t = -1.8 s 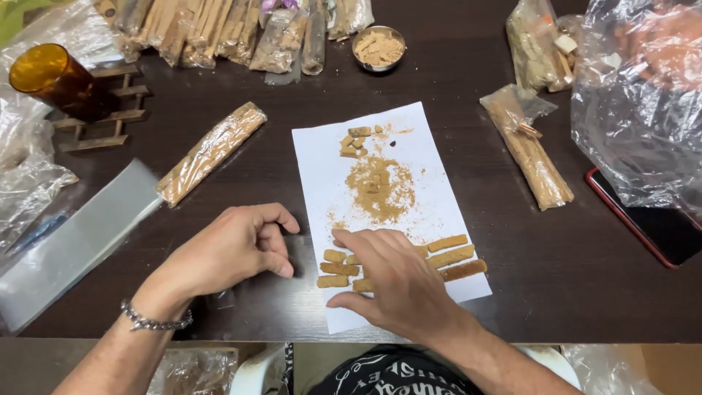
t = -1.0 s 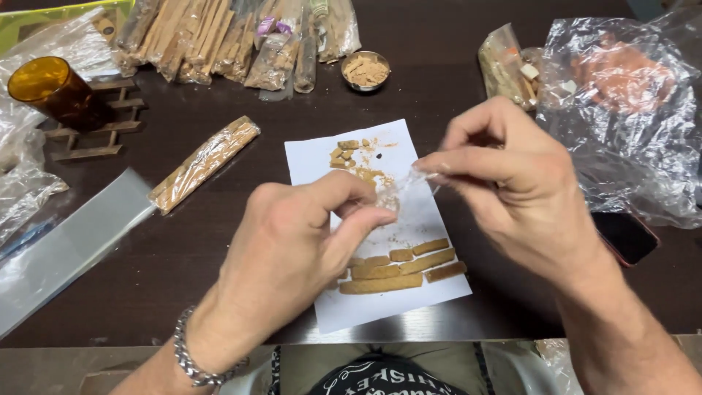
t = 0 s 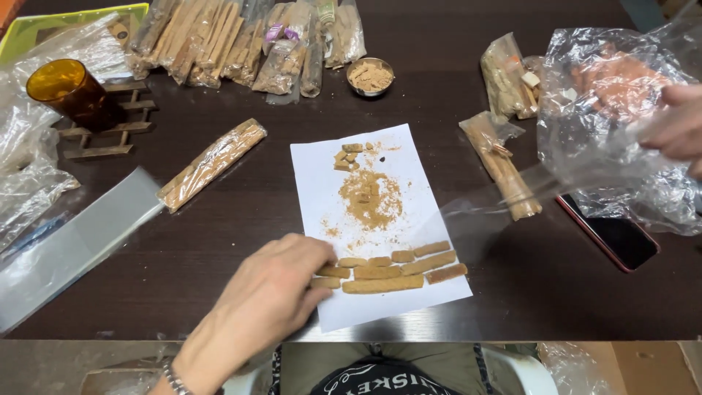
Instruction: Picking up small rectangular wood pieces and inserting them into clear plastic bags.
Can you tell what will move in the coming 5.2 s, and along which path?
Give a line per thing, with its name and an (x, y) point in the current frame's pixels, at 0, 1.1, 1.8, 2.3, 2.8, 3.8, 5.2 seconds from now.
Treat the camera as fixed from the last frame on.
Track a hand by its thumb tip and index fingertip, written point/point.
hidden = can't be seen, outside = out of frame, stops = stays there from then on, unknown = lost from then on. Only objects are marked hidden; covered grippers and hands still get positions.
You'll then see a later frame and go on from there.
clear plastic bag: (543, 187) (495, 230) (386, 267) (395, 261) (395, 264) (374, 255) (374, 217)
bunch of short wood pieces: (328, 274) (306, 264) (473, 165) (438, 191) (423, 201) (414, 184) (403, 178)
left hand: (332, 291)/(326, 272) (301, 275)/(298, 267) (463, 203)/(476, 127) (436, 219)/(453, 157) (418, 233)/(455, 165) (408, 212)/(415, 157) (362, 191)/(438, 164)
right hand: (682, 162)/(677, 152) (586, 224)/(549, 209) (445, 271)/(443, 264) (461, 246)/(444, 249) (448, 254)/(434, 260) (420, 246)/(410, 249) (427, 224)/(419, 223)

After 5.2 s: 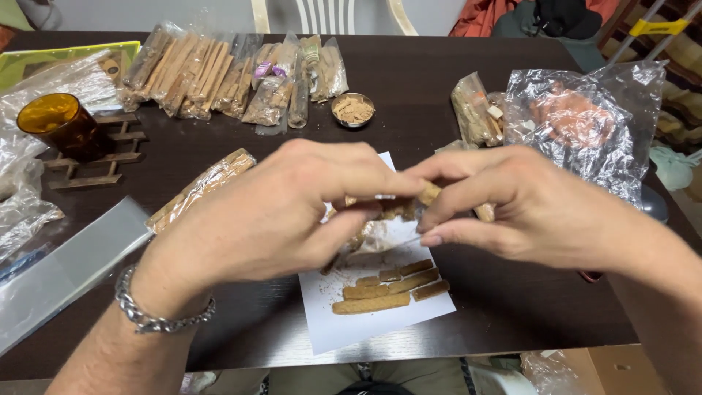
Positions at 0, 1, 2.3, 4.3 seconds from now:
clear plastic bag: (378, 239) (423, 169) (439, 132) (406, 126)
bunch of short wood pieces: (404, 204) (433, 94) (395, 199) (372, 215)
left hand: (369, 216)/(432, 192) (417, 98)/(432, 70) (406, 221)/(402, 199) (394, 229)/(373, 218)
right hand: (423, 244)/(416, 243) (447, 180)/(448, 159) (499, 103)/(500, 95) (475, 85)/(458, 93)

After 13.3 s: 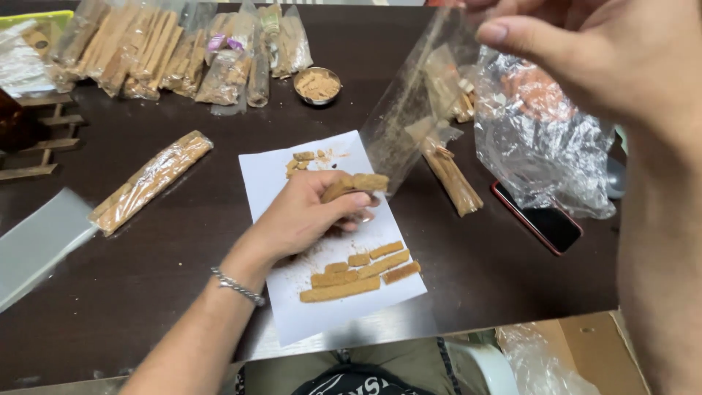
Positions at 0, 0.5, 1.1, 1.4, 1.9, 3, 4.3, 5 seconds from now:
clear plastic bag: (406, 115) (323, 143) (402, 217) (447, 244) (443, 270) (416, 273) (418, 266) (416, 273)
bunch of short wood pieces: (355, 188) (265, 186) (315, 248) (364, 257) (380, 275) (358, 279) (358, 268) (357, 275)
left hand: (369, 199)/(353, 210) (266, 194)/(273, 195) (315, 256)/(314, 264) (360, 268)/(374, 271) (379, 274)/(392, 281) (344, 292)/(344, 289) (350, 276)/(347, 278) (342, 281)/(352, 276)
right hand: (479, 34)/(489, 21) (383, 101)/(381, 99) (494, 188)/(489, 189) (549, 243)/(546, 247) (532, 279)/(525, 278) (399, 305)/(389, 291) (381, 287)/(364, 281) (394, 291)/(391, 296)

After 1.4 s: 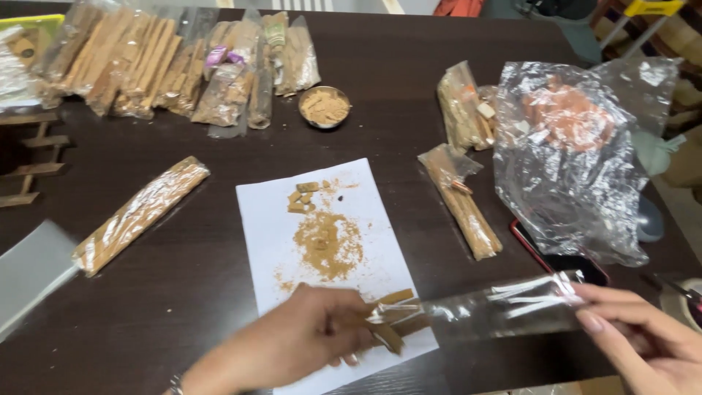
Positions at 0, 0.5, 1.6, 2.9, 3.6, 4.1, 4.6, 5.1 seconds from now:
clear plastic bag: (466, 313) (459, 332) (430, 341) (432, 333) (430, 340) stops
bunch of short wood pieces: (373, 327) (391, 342) (366, 346) (366, 334) (365, 340) (370, 334) (369, 340) (365, 340)
left hand: (369, 341)/(384, 345) (388, 340)/(403, 347) (349, 359)/(349, 354) (356, 341)/(352, 341) (347, 349)/(359, 342) (352, 336)/(356, 323) (371, 354)/(363, 344) (362, 356)/(360, 326)
right hand: (582, 315)/(578, 320) (557, 343)/(548, 341) (411, 381)/(399, 361) (392, 359)/(372, 347) (405, 358)/(401, 362) (392, 357)/(385, 346) (388, 356)/(403, 357) (391, 360)/(387, 352)

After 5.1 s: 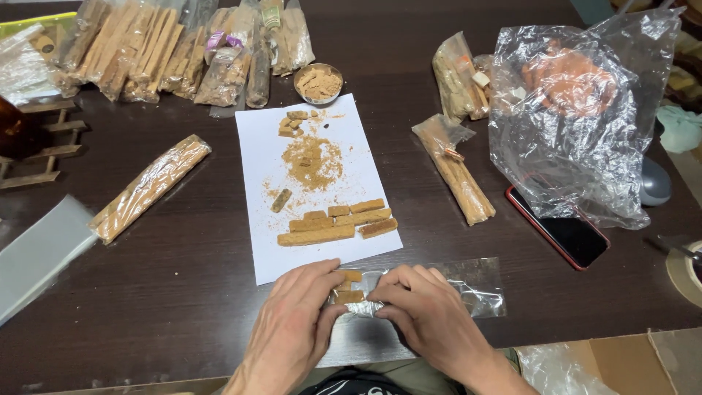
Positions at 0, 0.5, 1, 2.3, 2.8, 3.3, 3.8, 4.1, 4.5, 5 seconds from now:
clear plastic bag: (417, 289) (416, 289) (382, 295) (383, 287) (360, 284) (368, 289) (361, 290) (363, 289) (364, 290) (372, 289)
bunch of short wood pieces: (349, 287) (346, 286) (335, 290) hidden (298, 272) stops
bunch of long and short wood pieces: (314, 228) (314, 228) (313, 228) (536, 258) (554, 299) (508, 315) (545, 315) (531, 319) (481, 306) (472, 320)
left hand: (347, 303)/(346, 276) (348, 301)/(344, 290) (336, 315)/(332, 293) (316, 296)/(327, 268) (434, 306)/(450, 285) (458, 320)/(449, 298) (441, 304)/(453, 275) (433, 304)/(434, 289) (439, 314)/(439, 300) (451, 308)/(452, 299)
right hand: (374, 308)/(373, 303) (381, 310)/(370, 281) (327, 250)/(308, 208) (542, 279)/(536, 227) (565, 321)/(553, 268) (528, 338)/(513, 291) (565, 337)/(552, 293) (552, 342)/(537, 297) (505, 322)/(496, 299) (491, 334)/(476, 307)

